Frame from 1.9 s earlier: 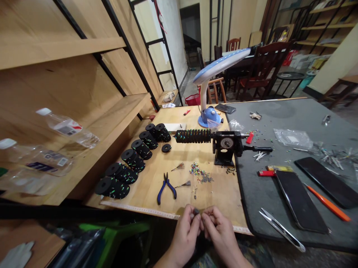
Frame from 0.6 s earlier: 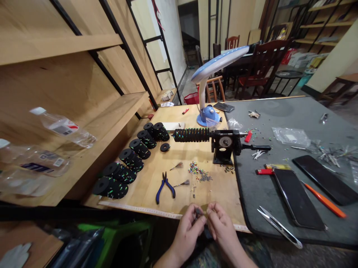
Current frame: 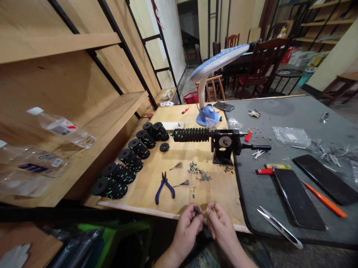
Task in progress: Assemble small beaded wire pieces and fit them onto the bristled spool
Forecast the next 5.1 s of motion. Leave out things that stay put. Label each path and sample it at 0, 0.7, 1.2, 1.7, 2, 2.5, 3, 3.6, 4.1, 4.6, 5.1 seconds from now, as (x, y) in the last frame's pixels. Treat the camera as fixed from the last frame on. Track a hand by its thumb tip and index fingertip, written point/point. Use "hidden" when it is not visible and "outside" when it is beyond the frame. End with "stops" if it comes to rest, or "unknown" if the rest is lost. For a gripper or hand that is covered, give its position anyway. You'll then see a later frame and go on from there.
small dark bundle of wire-threaded stoppers with pale stem: (197, 211) (192, 204) (186, 202) (180, 206) (184, 213) (183, 217) (185, 225) (155, 188) (153, 182) (155, 177) (155, 177)
small gray fan-shaped bundle of wire-threaded stoppers: (185, 183) (185, 183) (185, 183) (185, 183) (185, 183) (185, 183) (185, 183) (185, 183) (185, 183) (185, 183) (193, 193)
left hand: (205, 212)/(201, 216) (203, 208)/(202, 210) (193, 202)/(193, 198) (191, 202)/(193, 206) (200, 210)/(199, 211) (198, 207)/(195, 215) (197, 216)/(197, 223) (164, 184)/(164, 185) (159, 179)/(158, 175) (174, 182)/(175, 179) (193, 194)/(189, 198)
right hand: (206, 204)/(206, 212) (204, 205)/(202, 208) (198, 217)/(203, 222) (204, 209)/(204, 216) (203, 211)/(205, 218) (212, 205)/(209, 197) (199, 219)/(197, 222) (207, 209)/(212, 218) (212, 203)/(214, 211) (214, 204)/(215, 212) (210, 202)/(210, 209)

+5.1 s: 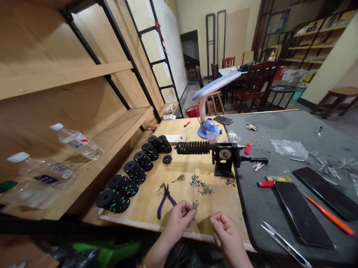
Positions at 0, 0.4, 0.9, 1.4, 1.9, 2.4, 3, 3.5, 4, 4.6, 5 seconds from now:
small gray fan-shaped bundle of wire-threaded stoppers: (195, 206) (198, 220) (201, 222) (197, 224) stops
left hand: (196, 208)/(191, 213) (204, 223)/(197, 229) (206, 227)/(199, 232) (207, 226)/(204, 226) (203, 224)/(200, 229) stops
right hand: (212, 215)/(212, 224) (204, 219)/(205, 227) (203, 222)/(203, 229) (206, 219)/(206, 226) (204, 225)/(206, 237) stops

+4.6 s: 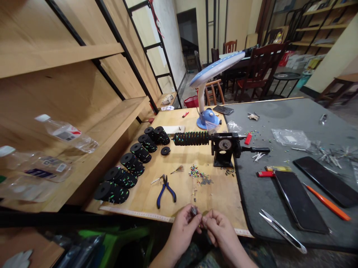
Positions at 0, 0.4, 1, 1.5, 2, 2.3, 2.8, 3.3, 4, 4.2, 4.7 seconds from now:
small gray fan-shaped bundle of wire-threaded stoppers: (194, 211) (194, 212) (194, 213) (197, 215) (197, 217) (193, 211) (197, 216) (201, 210) (192, 207) stops
left hand: (204, 213)/(200, 217) (204, 213)/(199, 217) (205, 215)/(200, 219) (204, 218)/(201, 223) (206, 221)/(203, 223) (203, 213)/(200, 217) (208, 221)/(209, 216) (211, 215)/(209, 218) (202, 208)/(199, 212) (201, 210)/(198, 213) (203, 211)/(200, 215)
right hand: (202, 212)/(205, 224) (202, 213)/(206, 224) (204, 212)/(206, 223) (205, 210)/(205, 217) (209, 207)/(209, 212) (210, 207)/(205, 212) (221, 203)/(202, 207) (217, 204)/(201, 209) (206, 213)/(211, 223) (206, 213)/(211, 223) (201, 216)/(206, 225)

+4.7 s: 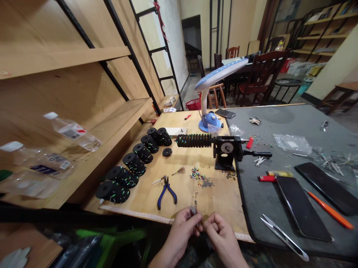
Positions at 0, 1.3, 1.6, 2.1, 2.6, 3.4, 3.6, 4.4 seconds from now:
small gray fan-shaped bundle of wire-threaded stoppers: (194, 211) (197, 215) (198, 215) (186, 216) (157, 209) (169, 207) (171, 208) (181, 192)
left hand: (204, 214)/(200, 218) (208, 218)/(202, 222) (206, 219)/(203, 223) (196, 222)/(193, 225) (168, 218)/(167, 216) (184, 215)/(181, 216) (185, 214)/(181, 215) (209, 215)/(208, 206)
right hand: (203, 218)/(207, 228) (209, 211)/(209, 219) (210, 211)/(210, 221) (195, 221)/(199, 232) (192, 207)/(190, 212) (191, 215)/(185, 202) (188, 217)/(187, 222) (209, 207)/(208, 209)

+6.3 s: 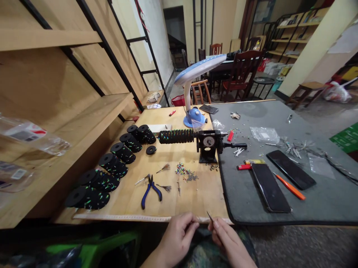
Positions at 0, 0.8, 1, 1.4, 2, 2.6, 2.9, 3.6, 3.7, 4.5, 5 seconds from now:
silver thread snips: (212, 220) (222, 225) (216, 225) (214, 224) (218, 224) (246, 197) stops
left hand: (198, 221)/(198, 233) (199, 225)/(200, 235) (199, 225)/(199, 236) (199, 228)/(199, 237) (200, 227)/(200, 237) (187, 208)/(185, 216) (181, 208)/(180, 216) (150, 213)/(154, 216) (143, 214)/(147, 217) (152, 240)/(156, 223) (154, 237)/(156, 217)
right hand: (215, 220)/(209, 234) (223, 226)/(220, 240) (219, 226)/(214, 240) (216, 224)/(211, 238) (221, 226)/(218, 240) (202, 224)/(198, 206) (198, 236)/(191, 230) (173, 218)/(174, 226) (173, 217)/(174, 225) (170, 218)/(165, 224) (172, 216)/(166, 222)

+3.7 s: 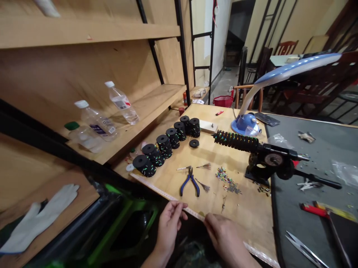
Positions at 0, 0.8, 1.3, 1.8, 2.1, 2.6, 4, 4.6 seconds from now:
left hand: (184, 203)/(184, 207) (187, 232)/(195, 219) (186, 228)/(191, 211) (190, 231)/(192, 212) (189, 230)/(192, 211) (190, 230)/(192, 211) (213, 219)/(216, 227) (209, 212)/(206, 216)
right hand: (208, 220)/(207, 229) (203, 219)/(198, 222) (205, 219)/(199, 221) (204, 219)/(204, 226) (214, 221)/(215, 230) (217, 222)/(220, 232) (221, 220)/(222, 228) (227, 220)/(221, 222)

